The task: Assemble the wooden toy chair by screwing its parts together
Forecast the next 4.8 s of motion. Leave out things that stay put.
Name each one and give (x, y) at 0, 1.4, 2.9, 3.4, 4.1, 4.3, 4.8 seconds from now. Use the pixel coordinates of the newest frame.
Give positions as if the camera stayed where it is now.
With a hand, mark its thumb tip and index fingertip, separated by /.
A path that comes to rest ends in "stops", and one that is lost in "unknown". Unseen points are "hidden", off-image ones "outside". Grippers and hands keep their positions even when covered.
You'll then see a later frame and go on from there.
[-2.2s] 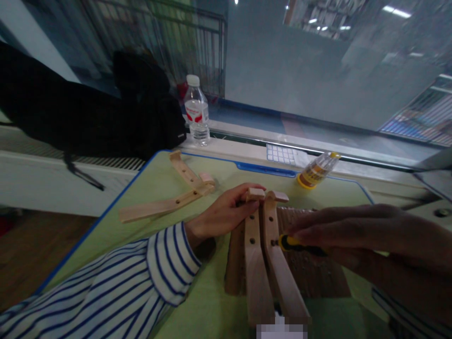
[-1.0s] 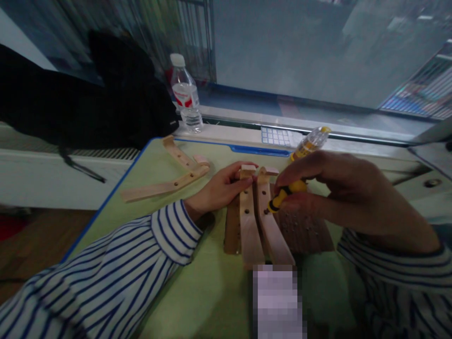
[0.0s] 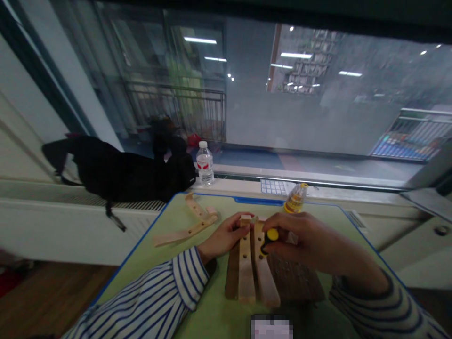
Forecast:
right hand: (268, 251)/(260, 237) (267, 245)/(249, 230) (279, 242)/(254, 222) (266, 256)/(258, 241) (278, 247)/(250, 227) (275, 251)/(250, 238) (264, 257)/(262, 244)

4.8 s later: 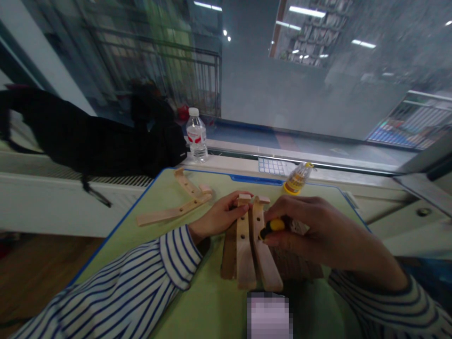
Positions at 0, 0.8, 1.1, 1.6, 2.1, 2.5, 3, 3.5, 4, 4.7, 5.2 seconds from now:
yellow and black screwdriver: (273, 227) (267, 226) (273, 229) (273, 223) (270, 224) (277, 222) (276, 214) (271, 218) (275, 216) stops
left hand: (253, 208)/(254, 198) (253, 207)/(255, 198) (254, 208)/(255, 198) (253, 208)/(256, 198) (253, 207)/(255, 198) (244, 204)/(249, 182) (269, 234)/(270, 222) (274, 234)/(271, 231) (276, 240)/(268, 231) (270, 233)/(268, 240) (274, 236)/(271, 233)
right hand: (268, 242)/(265, 227) (278, 232)/(249, 209) (274, 240)/(257, 226) (266, 237)/(260, 221) (282, 231)/(255, 210) (278, 233)/(269, 220) (275, 223)/(276, 221) (279, 227)/(261, 213) (269, 226)/(274, 221) (276, 227)/(275, 222) (272, 229)/(273, 221)

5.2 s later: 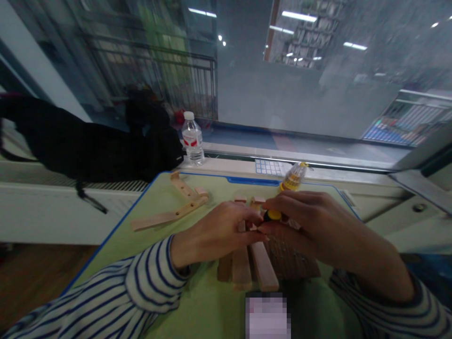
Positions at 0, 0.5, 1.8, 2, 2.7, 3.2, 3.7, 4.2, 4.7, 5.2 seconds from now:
yellow and black screwdriver: (270, 216) (266, 224) (265, 223) (267, 219) (266, 215) (267, 220) (264, 220) (263, 219) (264, 219) (269, 217)
left hand: (269, 236)/(266, 233) (264, 237)/(267, 234) (267, 236)/(261, 238) (265, 233)/(261, 241) (267, 236)/(257, 238) (268, 234)/(256, 238) (270, 235)/(256, 234) (268, 234)/(255, 236) (268, 237)/(259, 237) (264, 236)/(267, 239)
right hand: (265, 229)/(267, 221) (272, 232)/(253, 222) (277, 232)/(252, 215) (271, 229)/(256, 214) (263, 233)/(250, 211) (279, 226)/(252, 213) (276, 226)/(254, 216) (273, 227)/(254, 216) (272, 227)/(256, 219) (267, 230)/(265, 219)

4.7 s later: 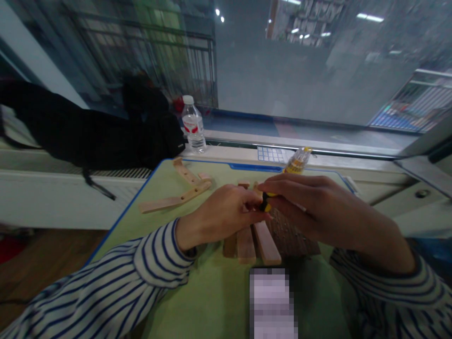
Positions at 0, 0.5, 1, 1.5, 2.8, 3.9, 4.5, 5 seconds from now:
right hand: (274, 207)/(258, 199) (269, 209)/(267, 200) (272, 213)/(260, 198) (276, 208)/(261, 201) (277, 207)/(269, 209) (270, 213)/(259, 195) (268, 211)/(265, 201) (266, 213)/(265, 203)

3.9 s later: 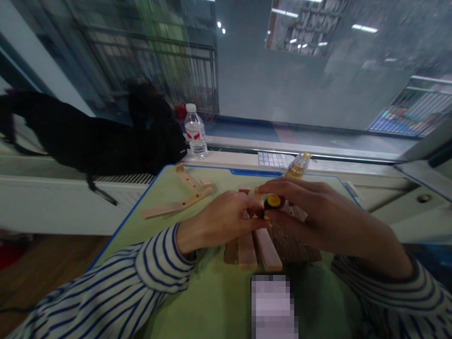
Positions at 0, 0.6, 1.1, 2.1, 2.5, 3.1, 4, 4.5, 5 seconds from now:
right hand: (271, 219)/(260, 201) (269, 216)/(267, 207) (268, 218)/(266, 208) (274, 217)/(262, 206) (271, 216)/(266, 208) (271, 219)/(256, 207) (270, 218)/(263, 204) (273, 215)/(262, 205) (269, 216)/(268, 208)

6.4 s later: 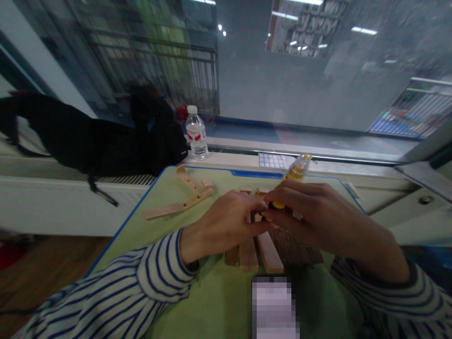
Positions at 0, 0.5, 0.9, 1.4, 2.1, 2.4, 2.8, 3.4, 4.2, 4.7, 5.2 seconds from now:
left hand: (273, 225)/(269, 221) (270, 224)/(268, 225) (269, 222)/(274, 228) (273, 225)/(267, 225) (266, 223)/(272, 231) (271, 225)/(270, 222) (271, 224)/(266, 224) (266, 223)/(274, 230) (269, 226)/(271, 228) stops
right hand: (270, 216)/(267, 210) (277, 216)/(264, 211) (273, 214)/(274, 210) (275, 218)/(263, 203) (269, 215)/(271, 209) (268, 213)/(268, 205) (277, 217)/(258, 204) (269, 217)/(264, 208) (278, 217)/(259, 206) (273, 217)/(268, 209) (277, 220)/(261, 210)

